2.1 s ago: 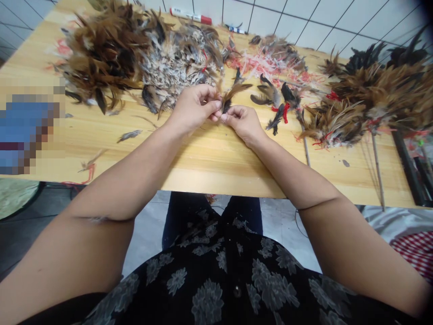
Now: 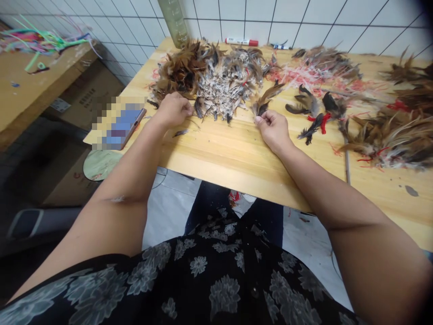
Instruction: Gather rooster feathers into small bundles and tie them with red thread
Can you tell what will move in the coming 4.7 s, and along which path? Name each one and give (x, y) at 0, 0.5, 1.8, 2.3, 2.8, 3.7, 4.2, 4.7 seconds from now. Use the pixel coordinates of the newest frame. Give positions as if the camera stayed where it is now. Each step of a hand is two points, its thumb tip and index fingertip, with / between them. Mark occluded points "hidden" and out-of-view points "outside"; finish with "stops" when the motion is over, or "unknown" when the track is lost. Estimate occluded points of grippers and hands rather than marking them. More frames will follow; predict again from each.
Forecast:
small bundle of brown and black rooster feathers: (264, 100) (263, 100) (260, 108) (262, 104) (257, 107) (254, 103) (265, 100) (267, 100)
left hand: (193, 115)/(188, 113) (190, 111)/(195, 113) (253, 115)/(251, 116) (256, 113)/(244, 118) (259, 119)/(252, 120) (270, 118)/(250, 118) (218, 82)/(224, 81) (191, 100)/(189, 103)
right hand: (251, 119)/(259, 124) (249, 119)/(257, 124) (236, 120)/(253, 127) (240, 117)/(258, 124) (249, 125)/(251, 127) (237, 120)/(257, 127) (245, 113)/(261, 124) (248, 113)/(264, 125)

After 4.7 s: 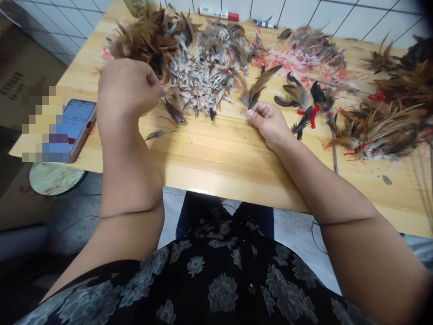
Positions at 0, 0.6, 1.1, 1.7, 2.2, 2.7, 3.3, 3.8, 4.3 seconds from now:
small bundle of brown and black rooster feathers: (255, 90) (251, 92) (251, 90) (250, 88) (242, 95) (239, 97) (226, 87) (224, 86) (227, 88)
dark grey-brown feather: (174, 111) (169, 110) (161, 77) (241, 88) hidden hidden hidden hidden hidden
left hand: (162, 90)/(161, 94) (164, 124)/(165, 123) (182, 98)/(157, 98) (250, 111)/(229, 105) (249, 117)/(226, 110) (246, 118)/(232, 112) (244, 100)/(228, 106) stops
right hand: (234, 107)/(252, 118) (229, 108)/(249, 119) (228, 108)/(247, 119) (224, 107)/(244, 117) (220, 114)/(242, 120) (228, 121)/(241, 123) (219, 116)/(237, 121) (223, 113)/(234, 120) (223, 113)/(233, 121)

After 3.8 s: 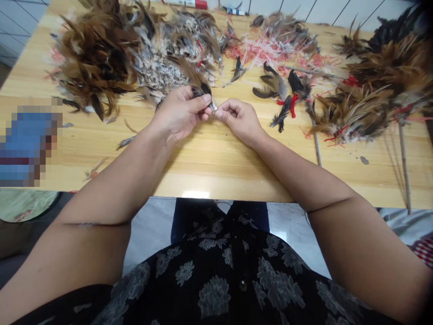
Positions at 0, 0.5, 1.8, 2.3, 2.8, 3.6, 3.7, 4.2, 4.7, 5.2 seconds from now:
small bundle of brown and black rooster feathers: (198, 81) (202, 83) (225, 87) (226, 82) (226, 79) (226, 78) (225, 78) (224, 81) (224, 80) (229, 79)
left hand: (219, 95)/(204, 100) (221, 97)/(206, 101) (225, 102)/(206, 103) (175, 36)/(171, 62) (159, 113)/(150, 114) (195, 123)/(184, 122) (189, 128)/(180, 125) (134, 125)/(140, 128) (175, 88)/(152, 89) (229, 94)/(211, 96)
right hand: (201, 110)/(214, 117) (201, 110)/(214, 117) (206, 98)/(222, 114) (210, 97)/(225, 111) (211, 93)/(224, 108) (212, 94)/(223, 107) (213, 96)/(223, 108) (216, 98)/(223, 108) (216, 98)/(224, 109) (207, 88)/(227, 108)

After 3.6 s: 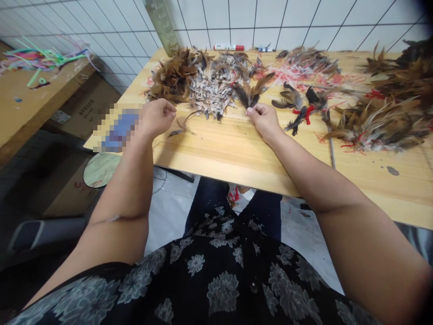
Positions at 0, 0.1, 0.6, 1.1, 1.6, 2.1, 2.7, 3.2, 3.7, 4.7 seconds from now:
thin curved brown feather: (191, 116) (191, 116) (191, 116) (191, 116) (191, 116) (191, 116) (191, 116) (200, 106) (241, 96) hidden
left hand: (222, 120)/(215, 120) (217, 125)/(211, 123) (180, 125)/(183, 127) (213, 98)/(198, 99) (251, 104)/(237, 105) (246, 115)/(235, 111) (186, 105)/(185, 107) (194, 110)/(193, 111) (239, 99)/(231, 108) (236, 100)/(225, 101)
right hand: (238, 106)/(246, 116) (239, 108)/(246, 116) (242, 109)/(246, 117) (241, 109)/(246, 117) (235, 99)/(249, 116) (230, 109)/(247, 120) stops

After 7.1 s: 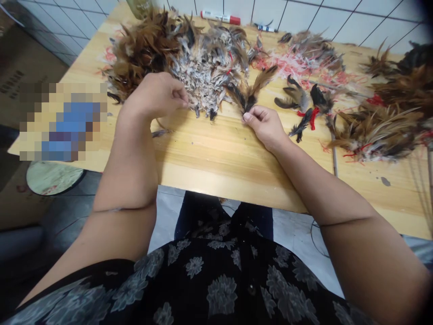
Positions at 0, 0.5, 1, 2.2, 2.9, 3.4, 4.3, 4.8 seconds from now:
small bundle of brown and black rooster feathers: (246, 96) (248, 94) (235, 102) (250, 94) (244, 96) (238, 100) stops
left hand: (184, 107)/(182, 104) (212, 115)/(214, 113) (222, 119)/(225, 125) (224, 125)/(219, 126) (232, 122)/(232, 123) (228, 120)/(229, 127) (224, 116)/(225, 126) (229, 117)/(229, 125)
right hand: (229, 111)/(245, 122) (227, 109)/(244, 122) (228, 120)/(234, 125) (228, 110)/(245, 122) (227, 115)/(243, 123) (232, 122)/(239, 126) (229, 124)/(235, 127) (232, 127)/(235, 129)

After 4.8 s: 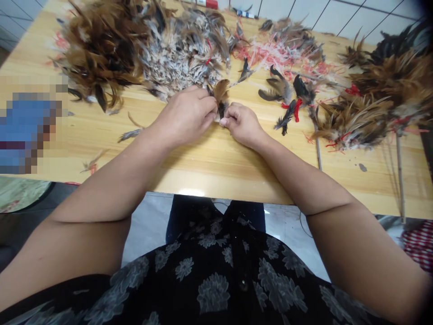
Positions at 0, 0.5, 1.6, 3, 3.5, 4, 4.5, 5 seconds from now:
small bundle of brown and black rooster feathers: (220, 96) (232, 88) (223, 93) (225, 95) (229, 90) (222, 82) (228, 69) (232, 73)
left hand: (212, 111)/(213, 120) (194, 87)/(191, 82) (208, 117)/(211, 121) (221, 111)/(214, 105) (220, 111)/(214, 119) (222, 105)/(219, 110) (233, 86)/(221, 91) (242, 95)/(226, 97)
right hand: (217, 122)/(221, 124) (216, 106)/(228, 116) (216, 116)/(224, 122) (214, 118)/(224, 121) (216, 115)/(225, 119) (217, 113)/(216, 115) (213, 87)/(224, 102) (216, 97)/(228, 108)

